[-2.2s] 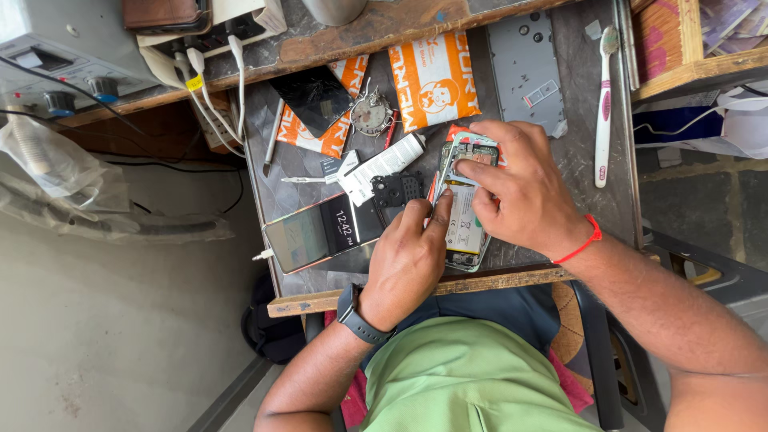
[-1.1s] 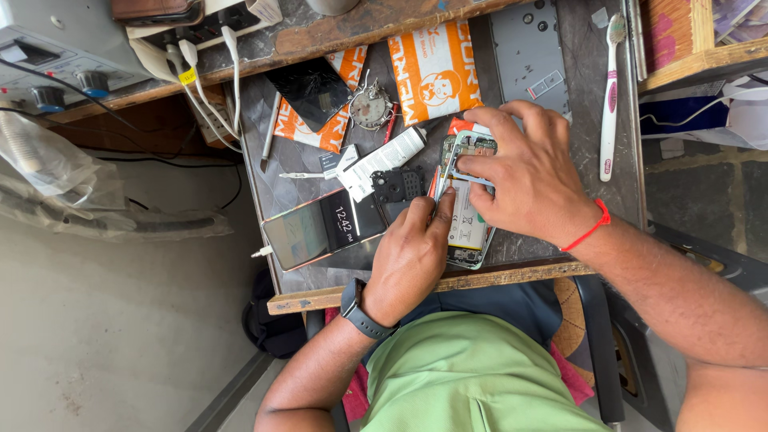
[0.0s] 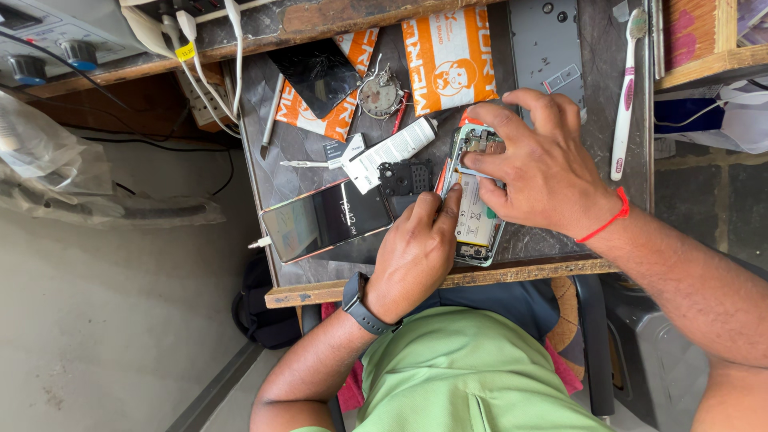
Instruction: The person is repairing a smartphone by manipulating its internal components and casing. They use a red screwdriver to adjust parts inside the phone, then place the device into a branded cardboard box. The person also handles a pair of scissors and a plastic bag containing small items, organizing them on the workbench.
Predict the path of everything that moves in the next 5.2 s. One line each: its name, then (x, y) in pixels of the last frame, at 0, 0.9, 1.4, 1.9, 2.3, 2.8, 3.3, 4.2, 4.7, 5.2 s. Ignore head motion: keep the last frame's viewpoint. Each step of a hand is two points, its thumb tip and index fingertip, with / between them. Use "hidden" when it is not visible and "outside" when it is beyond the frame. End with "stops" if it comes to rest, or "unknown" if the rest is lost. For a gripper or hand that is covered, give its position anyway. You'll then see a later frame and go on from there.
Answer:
black plastic motherboard cover: (404, 180) (404, 180) (404, 180) (404, 180) (418, 177) (433, 154) (476, 146) (493, 159) (496, 154) (495, 152)
white glue tube with black cap: (391, 152) (391, 152) (391, 152) (391, 152) (391, 152) (438, 127) hidden hidden hidden hidden
left hand: (442, 231)/(456, 185) (444, 234)/(454, 187) (445, 234)/(461, 191) (408, 212)/(417, 172) (394, 204)/(399, 152) (413, 179)/(415, 130) (442, 158)/(459, 111) (447, 165)/(473, 123) (452, 163)/(471, 121) (471, 161)/(477, 118)
right hand: (484, 182)/(476, 167) (475, 189)/(472, 167) (491, 184)/(489, 133) (487, 182)/(489, 128) (483, 184)/(486, 134) (486, 178)/(491, 125) (486, 175)/(493, 127) (499, 186)/(485, 133) (522, 169)/(508, 113) (514, 164)/(509, 111)

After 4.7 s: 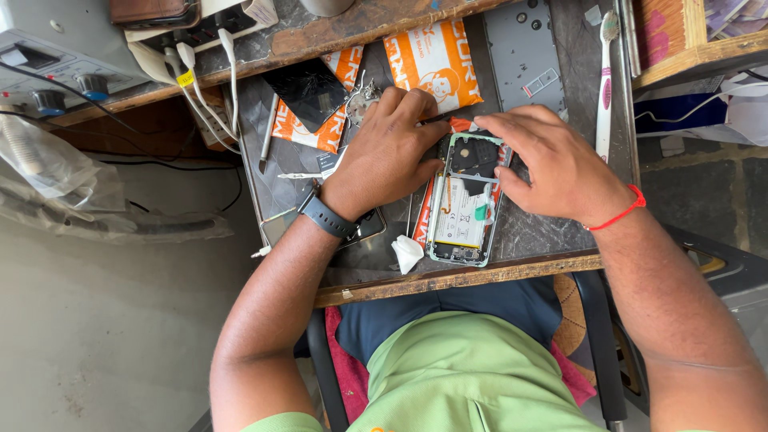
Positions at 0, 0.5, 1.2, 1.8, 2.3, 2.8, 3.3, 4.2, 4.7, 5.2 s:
left hand: (434, 168)/(448, 128) (451, 165)/(453, 124) (449, 163)/(460, 146) (443, 164)/(443, 153) (436, 176)/(453, 127) (436, 173)/(452, 137) (442, 171)/(448, 142) (444, 169)/(451, 136) (440, 177)/(447, 123) (400, 225)/(390, 215)
right hand: (500, 170)/(481, 118) (492, 166)/(481, 117) (482, 176)/(475, 137) (488, 159)/(475, 130) (492, 146)/(480, 126) (492, 145)/(481, 123) (492, 145)/(480, 121) (484, 173)/(485, 131) (478, 198)/(475, 148) (481, 191)/(476, 147)

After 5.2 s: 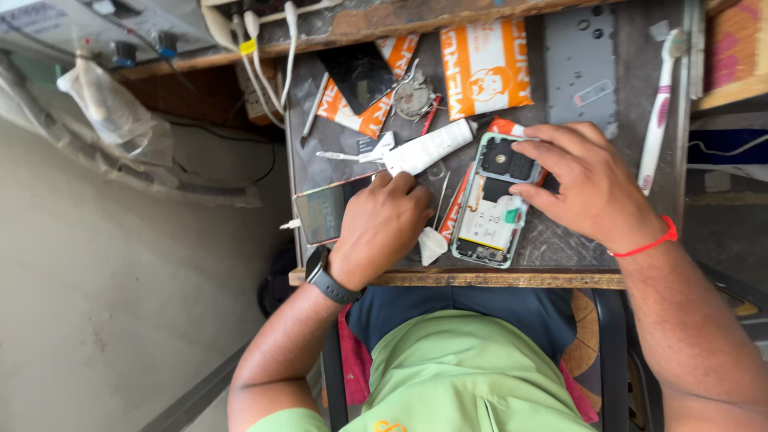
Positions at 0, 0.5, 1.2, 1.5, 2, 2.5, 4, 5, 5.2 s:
opened green smartphone: (496, 200) (493, 203) (488, 192) (489, 190) (489, 185) (494, 191) (492, 195) (499, 198) (504, 199)
red screwdriver: (430, 118) (437, 124) (450, 135) (463, 145) (456, 141) (414, 128) (408, 133) stops
white glue tube with black cap: (428, 148) (444, 154) stops
left hand: (429, 213)/(421, 202) (436, 130)/(417, 137) (455, 140)/(439, 102) (472, 151)/(463, 122) (461, 147)/(449, 118) (419, 132)/(406, 88) (455, 188)/(461, 163) (493, 257)/(466, 175) (490, 250)/(460, 170)
right hand: (516, 191)/(517, 145) (517, 193)/(517, 166) (509, 180)/(515, 170) (508, 180)/(517, 170) (508, 179)/(514, 165) (508, 184)/(512, 143) (506, 179)/(517, 130) (508, 154)/(518, 128) (523, 146)/(524, 146)

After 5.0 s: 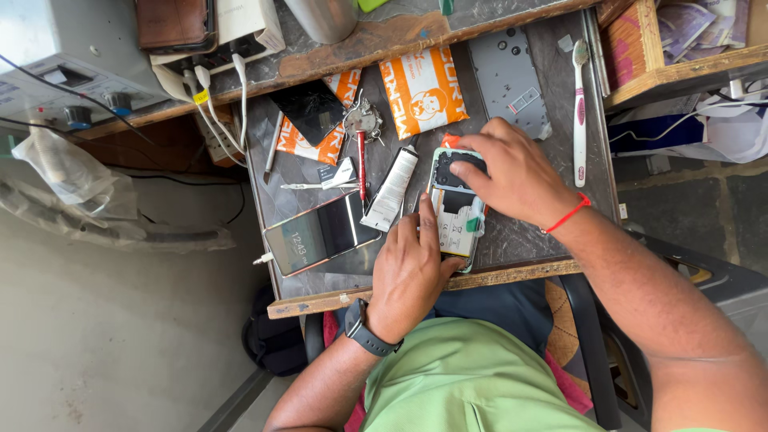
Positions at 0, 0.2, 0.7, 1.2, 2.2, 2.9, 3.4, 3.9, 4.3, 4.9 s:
opened green smartphone: (456, 210) (461, 211) (463, 205) (453, 220) (452, 222) (450, 227) (454, 226) (457, 225) (470, 218) (462, 224)
black plastic motherboard cover: (458, 172) (466, 176) (497, 176) (496, 212) (496, 219) (495, 224) (497, 221) (502, 217) (516, 212) (509, 218)
left hand: (461, 266)/(421, 194) (457, 260)/(414, 191) (399, 217)/(407, 202) (378, 198)/(398, 200) (405, 214)/(397, 198) (402, 215)/(401, 200) (390, 212)/(400, 195) (380, 210)/(399, 191) (392, 215)/(407, 198) (391, 216)/(401, 210)
right hand: (456, 169)/(461, 144) (469, 159)/(471, 159) (519, 162)/(493, 147) (522, 199)/(497, 184) (535, 203)/(503, 183) (531, 205)/(498, 195) (528, 198)/(494, 196) (533, 192)/(499, 185) (545, 189)/(513, 179) (538, 204)/(513, 188)

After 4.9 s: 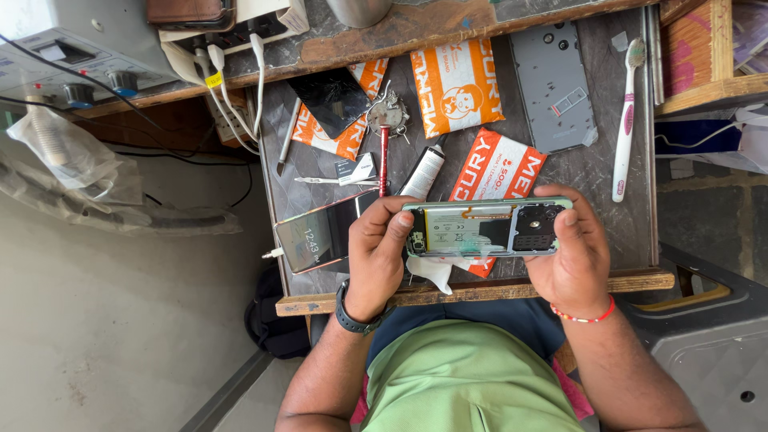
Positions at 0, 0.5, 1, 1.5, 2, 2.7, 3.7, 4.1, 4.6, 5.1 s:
opened green smartphone: (485, 228) (482, 231) (492, 254) (493, 256) (489, 248) (511, 263) (515, 250) (512, 249) (516, 250) (520, 247)
left hand: (410, 214)/(420, 207) (411, 228)/(417, 220) (445, 263)/(432, 251) (464, 265)/(451, 253) (481, 268)/(484, 249) (523, 295)/(522, 275) (557, 284)/(566, 259) (550, 276)/(559, 256) (535, 268)/(545, 241) (487, 249)/(491, 228)
right hand: (570, 214)/(542, 194) (566, 225)/(544, 207) (561, 269)/(543, 244) (541, 274)/(535, 259) (504, 269)/(519, 257) (552, 298)/(569, 279) (578, 285)/(591, 275) (575, 281)/(582, 270) (546, 269)/(557, 260) (556, 263)/(565, 255)

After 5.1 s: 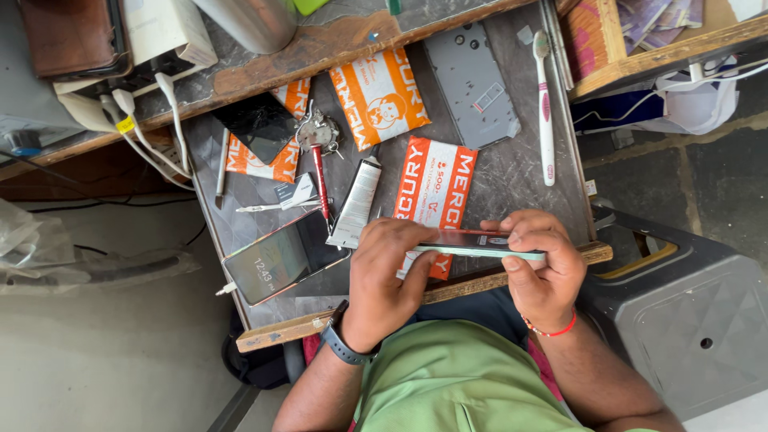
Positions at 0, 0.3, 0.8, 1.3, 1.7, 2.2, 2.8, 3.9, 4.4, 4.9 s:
opened green smartphone: (467, 246) (467, 248) (486, 245) (478, 237) (474, 229) (475, 246) (468, 251) (456, 249) (445, 252) (445, 251)
left hand: (436, 253)/(433, 234) (439, 252)/(426, 245) (405, 255)/(401, 244) (403, 246)/(394, 229) (404, 252)/(392, 212) (429, 307)/(423, 285) (391, 265)/(383, 254) (446, 263)/(436, 246) (473, 261)/(474, 245) (486, 267)/(486, 261)
right hand: (505, 256)/(512, 246) (505, 258)/(511, 249) (545, 244)/(546, 230) (542, 221)/(534, 209) (543, 205)/(527, 188) (516, 211)/(491, 186) (508, 255)/(523, 228) (487, 259)/(492, 246) (513, 273)/(499, 251) (504, 269)/(496, 259)

